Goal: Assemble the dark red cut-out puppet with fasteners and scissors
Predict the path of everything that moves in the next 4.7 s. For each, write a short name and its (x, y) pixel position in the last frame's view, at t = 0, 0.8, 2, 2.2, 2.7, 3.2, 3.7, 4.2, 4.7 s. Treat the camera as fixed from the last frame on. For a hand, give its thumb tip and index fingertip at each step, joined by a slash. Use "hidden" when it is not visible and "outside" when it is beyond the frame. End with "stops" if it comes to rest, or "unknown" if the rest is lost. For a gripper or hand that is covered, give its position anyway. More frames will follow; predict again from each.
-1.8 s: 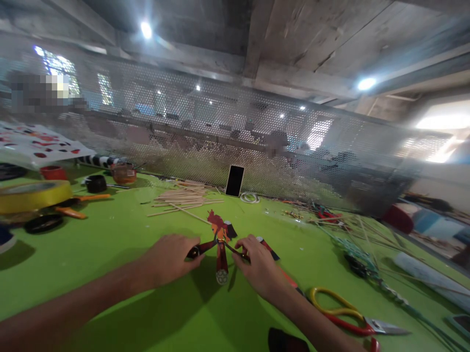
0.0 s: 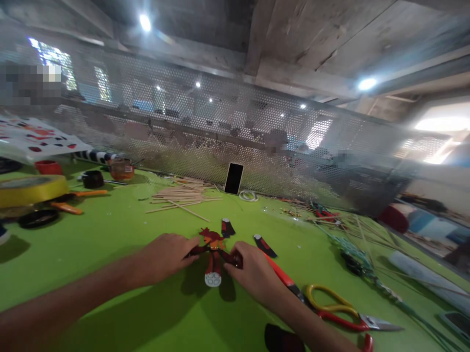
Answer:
dark red cut-out puppet: (214, 250) (213, 251) (168, 308) (172, 310) (177, 309) (178, 309) (176, 314) stops
wide dark red and black cut-out piece: (283, 339) (283, 339) (213, 291) (217, 289) (219, 288) (221, 288) stops
left hand: (198, 256)/(196, 253) (202, 277)/(215, 279) (194, 292)/(198, 283) (197, 293)/(200, 288) (203, 285)/(209, 285) (206, 285)/(204, 293) (206, 286)/(207, 294) (207, 286)/(208, 294) (210, 287)/(209, 295)
right hand: (227, 267)/(233, 266) (271, 263)/(269, 261) (222, 297)/(213, 287) (223, 295)/(215, 287) (222, 293)/(219, 289) stops

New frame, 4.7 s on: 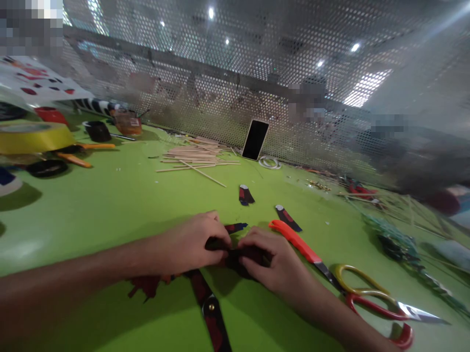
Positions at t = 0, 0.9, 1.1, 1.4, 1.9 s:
left hand: (227, 254)/(226, 261) (222, 253)/(228, 252) (223, 253)/(229, 251) (223, 254)/(228, 251) (223, 257)/(227, 258)
right hand: (243, 260)/(236, 258) (241, 259)/(235, 252) (240, 257)/(233, 247) (240, 257)/(235, 250) (241, 258)/(235, 253)

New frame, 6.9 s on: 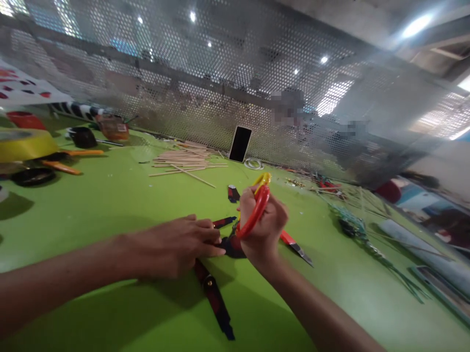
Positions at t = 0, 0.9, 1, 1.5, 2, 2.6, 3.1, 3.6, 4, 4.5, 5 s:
scissors with red and yellow handles: (252, 210) (264, 211) (265, 204) (247, 193) (241, 193) (220, 191) (223, 188) (221, 191) (231, 201) (252, 218) hidden
right hand: (248, 191)/(243, 205) (254, 189)/(249, 207) (256, 179)/(255, 201) (257, 173)/(258, 198) (253, 173)/(254, 200) (240, 184)/(249, 208) (225, 200)/(240, 217) (217, 210)/(249, 219) (224, 209)/(248, 220) (236, 203)/(246, 225) unknown

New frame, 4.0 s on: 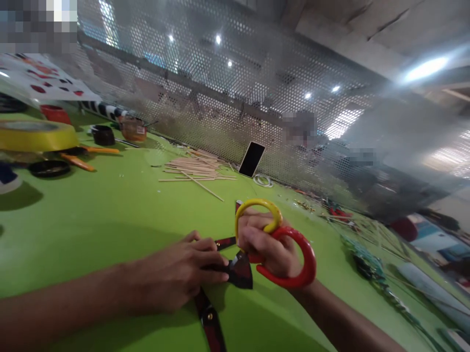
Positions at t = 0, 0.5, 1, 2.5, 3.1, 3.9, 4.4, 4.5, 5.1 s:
dark red cut-out puppet: (202, 298) (202, 301) (203, 300) (204, 299) (200, 298) (219, 260) (210, 273) (211, 272) (189, 276)
wide dark red and black cut-out piece: (241, 274) (241, 274) (241, 274) (236, 273) (238, 275) (240, 274) (241, 262) (241, 260) (239, 243)
scissors with red and yellow handles: hidden hidden hidden (256, 289) (347, 304) (367, 312) stops
left hand: (212, 286)/(234, 283) (206, 282)/(233, 283) (204, 282)/(231, 279) (207, 278)/(226, 278) (219, 271)/(225, 266) (212, 264)/(224, 261) (221, 258)/(223, 258) (222, 258)/(223, 258) (228, 247)/(226, 245)
right hand: (239, 235)/(265, 251) (251, 228)/(260, 255) unknown

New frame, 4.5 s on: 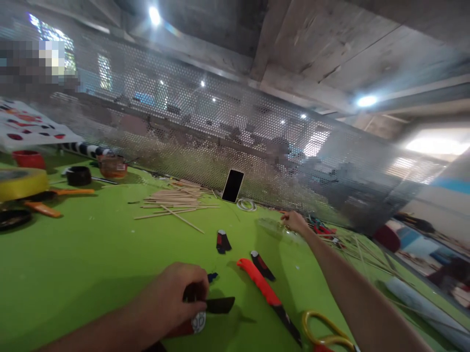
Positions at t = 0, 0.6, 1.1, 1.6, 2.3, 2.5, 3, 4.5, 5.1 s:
dark red cut-out puppet: (184, 327) (156, 338) outside outside outside outside outside outside outside
wide dark red and black cut-out piece: (219, 305) (215, 284) (215, 320) (224, 306) (224, 308) (224, 308) (223, 306) (223, 308) (217, 307)
small brass fastener: hidden (276, 223) (234, 310) (225, 323) (226, 321) (226, 323) hidden hidden hidden
left hand: (199, 305)/(200, 304) (205, 290)/(203, 287) (218, 327)/(231, 316) (212, 333)/(227, 338) (213, 334)/(222, 330) (214, 337)/(222, 335) (208, 338)/(222, 336) (212, 336)/(215, 349) (208, 317)/(204, 309)
right hand: (279, 221)/(281, 218) (274, 212)/(274, 215) (239, 320)/(242, 310) (225, 327)/(228, 320) (226, 334)/(228, 331) (230, 339)/(232, 343) (226, 344)/(221, 337) (237, 342)/outside (241, 324)/(231, 331)

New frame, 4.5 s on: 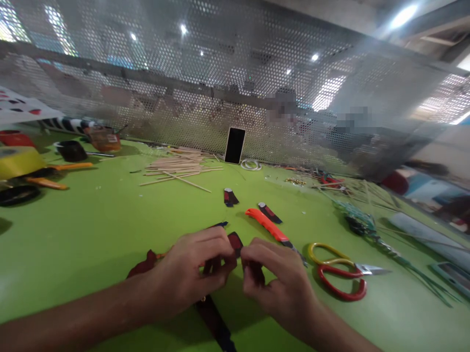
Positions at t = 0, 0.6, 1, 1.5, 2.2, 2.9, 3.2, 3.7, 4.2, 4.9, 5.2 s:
dark red cut-out puppet: (202, 303) (197, 291) (193, 289) (199, 294) (160, 269) (159, 269) (159, 269) (157, 263) (156, 263) (187, 285) (193, 287)
wide dark red and black cut-out piece: (234, 242) (230, 245) (238, 240) (246, 241) (247, 241) (241, 244) (240, 243) (241, 241) (250, 250) (249, 260) (248, 266)
small brass fastener: hidden hidden hidden hidden (236, 259) (235, 254) (235, 252) (234, 249) hidden hidden hidden
left hand: (227, 263)/(230, 271) (223, 254)/(219, 249) (230, 253)/(230, 251) (237, 261)/(246, 253) (226, 262)/(240, 273) (222, 262)/(236, 278) (224, 258)/(239, 271) (225, 248)/(240, 250) (232, 259)/(242, 255) (205, 259)/(204, 255) (209, 263)/(217, 260)
right hand: (249, 266)/(242, 275) (252, 256)/(244, 260) (246, 255)/(241, 263) (245, 256)/(241, 268) (245, 255)/(241, 270) (240, 259)/(231, 268) (242, 262)/(231, 268) (240, 251)/(246, 244) (233, 260)/(236, 252) (246, 264)/(244, 266) (241, 272)/(237, 272)

